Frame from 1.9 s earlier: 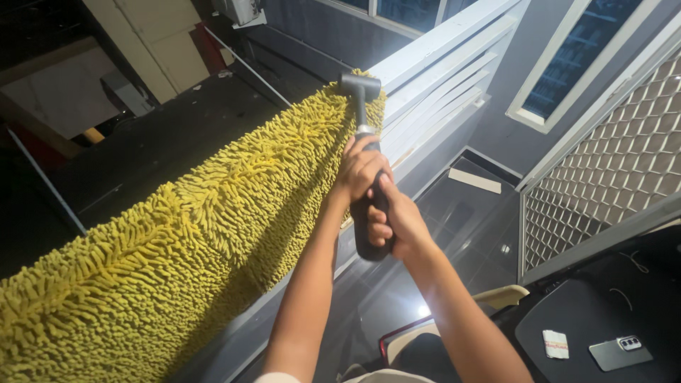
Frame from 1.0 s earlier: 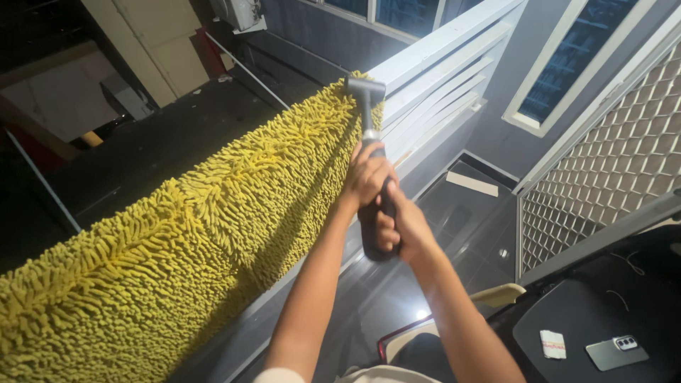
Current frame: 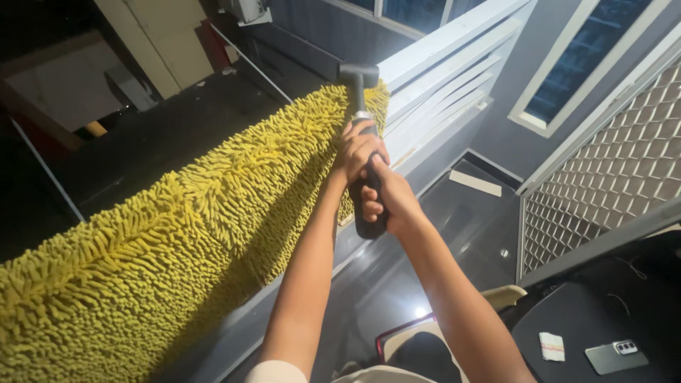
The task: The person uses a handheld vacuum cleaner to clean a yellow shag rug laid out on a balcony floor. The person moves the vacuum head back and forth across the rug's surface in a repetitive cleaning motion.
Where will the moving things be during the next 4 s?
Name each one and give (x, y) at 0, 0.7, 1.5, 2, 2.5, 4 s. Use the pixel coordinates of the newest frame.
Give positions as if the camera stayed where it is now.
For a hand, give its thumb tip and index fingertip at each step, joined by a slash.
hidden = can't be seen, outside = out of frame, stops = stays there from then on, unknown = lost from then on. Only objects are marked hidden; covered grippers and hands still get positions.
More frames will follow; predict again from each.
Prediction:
black handheld vacuum cleaner: (366, 152) (358, 162) (340, 191) (341, 209) (346, 212) (348, 188)
left hand: (379, 148)/(383, 155) (370, 157)/(375, 166) (350, 185)/(357, 200) (352, 204)/(362, 222) (362, 214)/(367, 227) (362, 182)/(371, 197)
right hand: (377, 156)/(364, 174) (366, 172)/(354, 189) (351, 206)/(339, 225) (357, 231)/(343, 252) (368, 236)/(353, 255) (367, 206)/(355, 226)

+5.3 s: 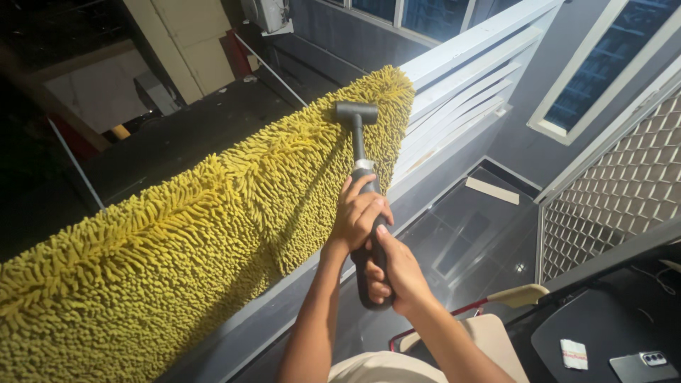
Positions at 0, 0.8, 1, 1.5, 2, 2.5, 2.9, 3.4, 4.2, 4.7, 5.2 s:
black handheld vacuum cleaner: (367, 204) (363, 185) (361, 204) (363, 192) (359, 190) (363, 194) (368, 212) (364, 218) (327, 220) (318, 225) (318, 227)
left hand: (377, 200)/(387, 218) (371, 182)/(381, 197) (369, 200)/(382, 218) (374, 186)/(385, 203) (369, 186)/(378, 200) (369, 188)/(378, 201) (382, 212)/(387, 224) (372, 216)/(385, 230) (336, 212)/(352, 228) (325, 225)/(343, 237) (321, 234)/(338, 232)
right hand: (383, 228)/(370, 247) (379, 203)/(367, 223) (379, 229)/(367, 250) (382, 213)/(369, 232) (372, 206)/(362, 226) (376, 208)/(366, 229) (392, 233)/(379, 253) (382, 241)/(372, 262) (343, 242)/(333, 261) (331, 252)/(322, 274) (325, 256)/(316, 279)

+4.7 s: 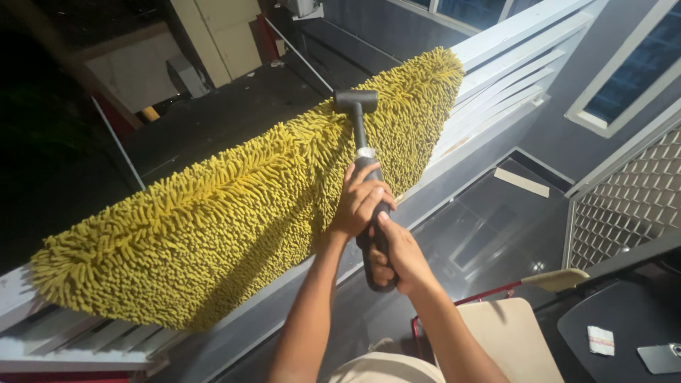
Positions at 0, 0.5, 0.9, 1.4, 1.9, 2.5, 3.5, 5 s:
black handheld vacuum cleaner: (370, 189) (369, 191) (365, 187) (360, 187) (358, 193) (359, 204) (345, 210) (330, 224)
left hand: (377, 190)/(391, 203) (372, 199)/(386, 199) (371, 190)/(383, 195) (363, 189)/(376, 194) (363, 194)/(375, 199) (363, 204)/(376, 210) (356, 209)/(363, 218) (345, 226)/(351, 234)
right hand: (383, 214)/(374, 233) (378, 217)/(367, 238) (378, 210)/(367, 229) (368, 208)/(357, 225) (371, 213)/(359, 232) (370, 229)/(360, 246) (360, 232)/(349, 251) (357, 251)/(343, 272)

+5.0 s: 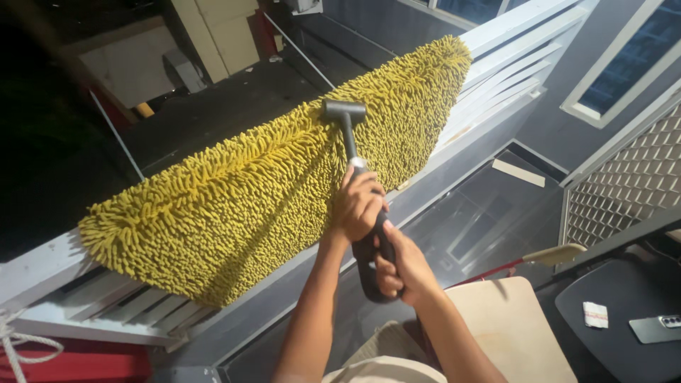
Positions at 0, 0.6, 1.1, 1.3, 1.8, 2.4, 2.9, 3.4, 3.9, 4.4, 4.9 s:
black handheld vacuum cleaner: (364, 200) (372, 192) (375, 197) (377, 179) (379, 175) (377, 187) (369, 193) (347, 202) (352, 206) (371, 200) (373, 202)
left hand: (378, 201)/(382, 210) (383, 191)/(389, 200) (383, 197)/(392, 207) (385, 178)/(392, 188) (387, 175)/(392, 185) (385, 190)/(392, 199) (377, 194)/(385, 204) (360, 201)/(366, 213) (363, 206)/(371, 218) (380, 200)/(386, 209) (380, 202)/(389, 211)
right hand: (392, 223)/(379, 244) (394, 214)/(385, 235) (398, 222)/(389, 242) (394, 200)/(385, 219) (398, 195)/(388, 214) (395, 211)/(385, 230) (385, 217)/(374, 237) (366, 226)/(354, 245) (369, 230)/(356, 249) (385, 223)/(375, 242) (390, 227)/(379, 245)

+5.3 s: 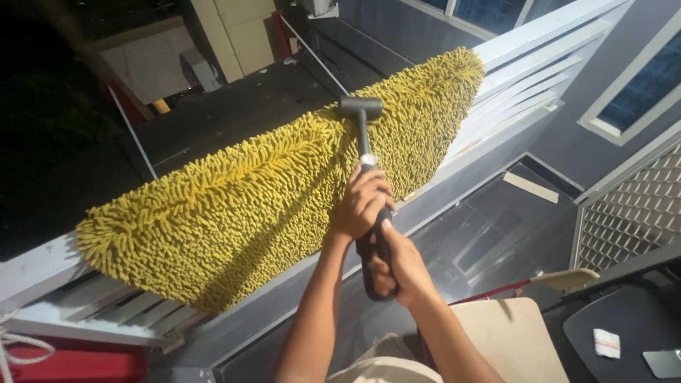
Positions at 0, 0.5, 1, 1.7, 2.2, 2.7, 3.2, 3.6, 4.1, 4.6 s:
black handheld vacuum cleaner: (372, 197) (374, 197) (382, 192) (382, 200) (386, 196) (390, 192) (410, 199) (412, 191) (414, 184) (417, 183)
left hand: (385, 198)/(389, 206) (383, 194)/(390, 205) (391, 193)/(398, 203) (391, 201)/(399, 211) (396, 196)/(403, 208) (399, 191)/(406, 202) (417, 197)/(424, 207) (420, 189)/(425, 198) (424, 185)/(428, 196) (428, 185)/(431, 197)
right hand: (389, 223)/(375, 240) (388, 222)/(375, 240) (400, 216)/(386, 234) (400, 226)/(386, 244) (405, 223)/(391, 241) (407, 217)/(392, 234) (433, 219)/(419, 239) (436, 209)/(422, 228) stops

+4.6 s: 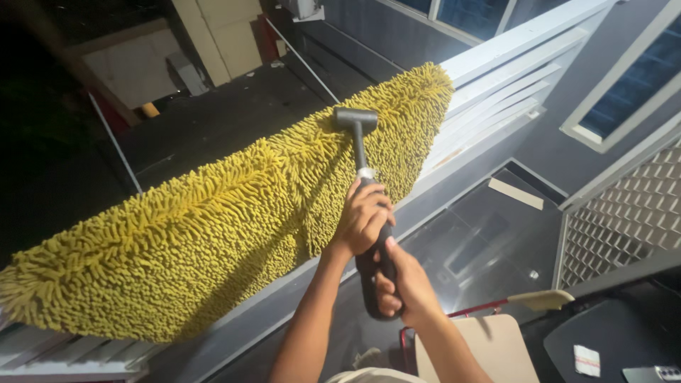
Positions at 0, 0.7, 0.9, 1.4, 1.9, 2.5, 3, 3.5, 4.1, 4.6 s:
black handheld vacuum cleaner: (371, 212) (369, 201) (368, 204) (367, 190) (373, 187) (369, 193) (375, 197) (381, 207) stops
left hand: (383, 214)/(389, 225) (381, 201)/(386, 212) (379, 205)/(387, 216) (374, 187)/(384, 199) (383, 186)/(389, 197) (379, 193)/(386, 204) (388, 195)/(393, 207) (391, 209)/(397, 220) stops
right hand: (394, 239)/(377, 259) (390, 226)/(374, 244) (387, 229)/(373, 250) (382, 212)/(368, 231) (388, 206)/(375, 225) (385, 216)/(370, 234) (394, 219)/(377, 238) (400, 232)/(384, 251) stops

